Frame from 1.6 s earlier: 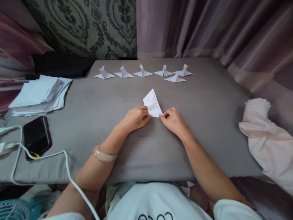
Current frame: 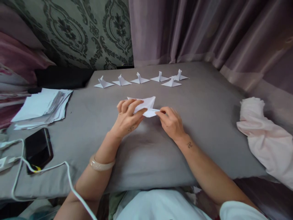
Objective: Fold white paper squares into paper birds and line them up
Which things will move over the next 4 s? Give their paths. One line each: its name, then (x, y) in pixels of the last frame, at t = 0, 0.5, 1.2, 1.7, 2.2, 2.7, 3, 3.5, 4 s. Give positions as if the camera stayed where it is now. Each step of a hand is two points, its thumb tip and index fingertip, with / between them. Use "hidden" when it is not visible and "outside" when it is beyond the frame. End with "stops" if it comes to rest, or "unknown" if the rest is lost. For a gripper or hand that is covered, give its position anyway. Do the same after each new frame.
left hand: (143, 116)/(145, 110) (146, 120)/(146, 122) (150, 116)/(147, 118) (150, 116)/(147, 117) (146, 120)/(143, 116) (141, 114)/(143, 112) (134, 115)/(129, 108) (143, 116)/(143, 118) (146, 118)/(147, 120)
right hand: (162, 114)/(155, 115) (160, 120)/(158, 120) (160, 118)/(161, 119) (166, 118)/(165, 118) (160, 121)/(153, 120) (159, 122)/(151, 120) stops

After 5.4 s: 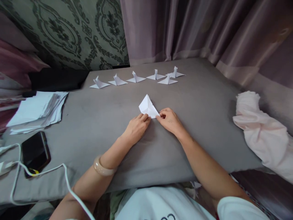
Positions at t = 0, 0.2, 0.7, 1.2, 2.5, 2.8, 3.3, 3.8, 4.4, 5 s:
partly folded white paper: (148, 108) (148, 108) (148, 107) (146, 109) (127, 104) (130, 104) (141, 104) (140, 105) (140, 109) (138, 109)
left hand: (147, 123)/(150, 120) (146, 124)/(151, 119) (146, 123)/(156, 118) (139, 116)/(148, 106) (117, 97)/(119, 100) (122, 98)/(124, 101) (135, 106)/(135, 100) (137, 107)/(139, 103) (135, 109)/(135, 109) (136, 107)/(134, 106)
right hand: (158, 116)/(159, 120) (159, 112)/(160, 120) (158, 113)/(159, 118) (155, 114)/(155, 115) (133, 109)/(137, 105) (135, 109)/(137, 104) (149, 102)/(149, 99) (144, 105)/(144, 100) (143, 106)/(144, 105) (139, 106)/(141, 107)

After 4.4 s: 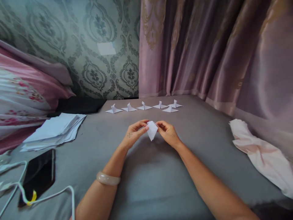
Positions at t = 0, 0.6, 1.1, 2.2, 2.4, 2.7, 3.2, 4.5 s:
partly folded white paper: (152, 130) (151, 129) (149, 129) (143, 126) (146, 129) (148, 121) (146, 122) (145, 121)
left hand: (149, 128)/(148, 129) (150, 127)/(147, 127) (148, 127)/(148, 127) (142, 124)/(138, 121) (145, 125)/(144, 126) (145, 123)/(143, 122) stops
right hand: (154, 127)/(155, 127) (151, 126)/(152, 128) (148, 126)/(153, 119) (149, 124)/(148, 122) (147, 130)/(144, 123) (148, 124)/(146, 123) stops

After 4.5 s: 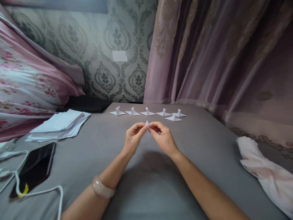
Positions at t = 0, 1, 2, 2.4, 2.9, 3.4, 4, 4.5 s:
partly folded white paper: (147, 126) (148, 129) (148, 133) (147, 137) (147, 138) (145, 139) stops
left hand: (148, 127)/(147, 127) (148, 127)/(147, 128) (148, 127)/(147, 127) (148, 127)/(146, 129) (148, 128)/(146, 129) (146, 127)/(141, 125) (146, 128)/(145, 133) (147, 129)/(145, 135)
right hand: (149, 128)/(148, 127) (149, 127)/(149, 128) (149, 128)/(148, 128) (147, 129)/(148, 129) (148, 130)/(148, 129) (146, 132)/(147, 130) (145, 133)/(145, 136) (146, 134)/(145, 139)

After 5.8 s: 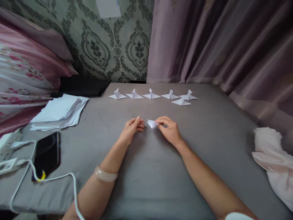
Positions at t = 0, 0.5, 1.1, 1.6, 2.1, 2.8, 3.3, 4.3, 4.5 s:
partly folded white paper: (152, 124) (153, 130) stops
left hand: (143, 116)/(144, 122) (149, 129)/(151, 128) (146, 126)/(147, 124) (147, 127)/(150, 128) (147, 126)/(149, 128) (147, 126)/(148, 128) (148, 126)/(148, 128) (149, 127)/(153, 127) (148, 128)/(154, 129)
right hand: (156, 124)/(154, 124) (165, 135)/(154, 131) (158, 132)/(153, 129) (159, 132)/(155, 127) (161, 129)/(156, 127) (159, 127)/(157, 128) (159, 127)/(157, 128) (159, 126)/(159, 125) (163, 126)/(159, 123)

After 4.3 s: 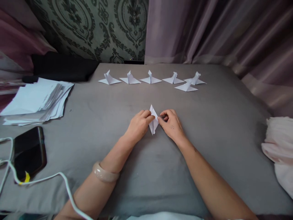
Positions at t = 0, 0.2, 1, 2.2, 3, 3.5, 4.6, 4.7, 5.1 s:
partly folded white paper: (153, 120) (154, 120) (153, 120) (154, 119) (153, 116) (157, 127) stops
left hand: (149, 119)/(154, 119) (148, 120)/(154, 120) (144, 121)/(149, 121) (152, 123)/(153, 118) (153, 116)/(153, 115) (154, 123)/(153, 123) (150, 126)/(151, 128) stops
right hand: (160, 118)/(160, 116) (165, 117)/(161, 114) (161, 125)/(151, 119) (167, 125)/(160, 114) (162, 119)/(169, 109) (161, 123)/(163, 113) (163, 129)/(158, 120) (163, 127)/(159, 120) (162, 125)/(161, 119)

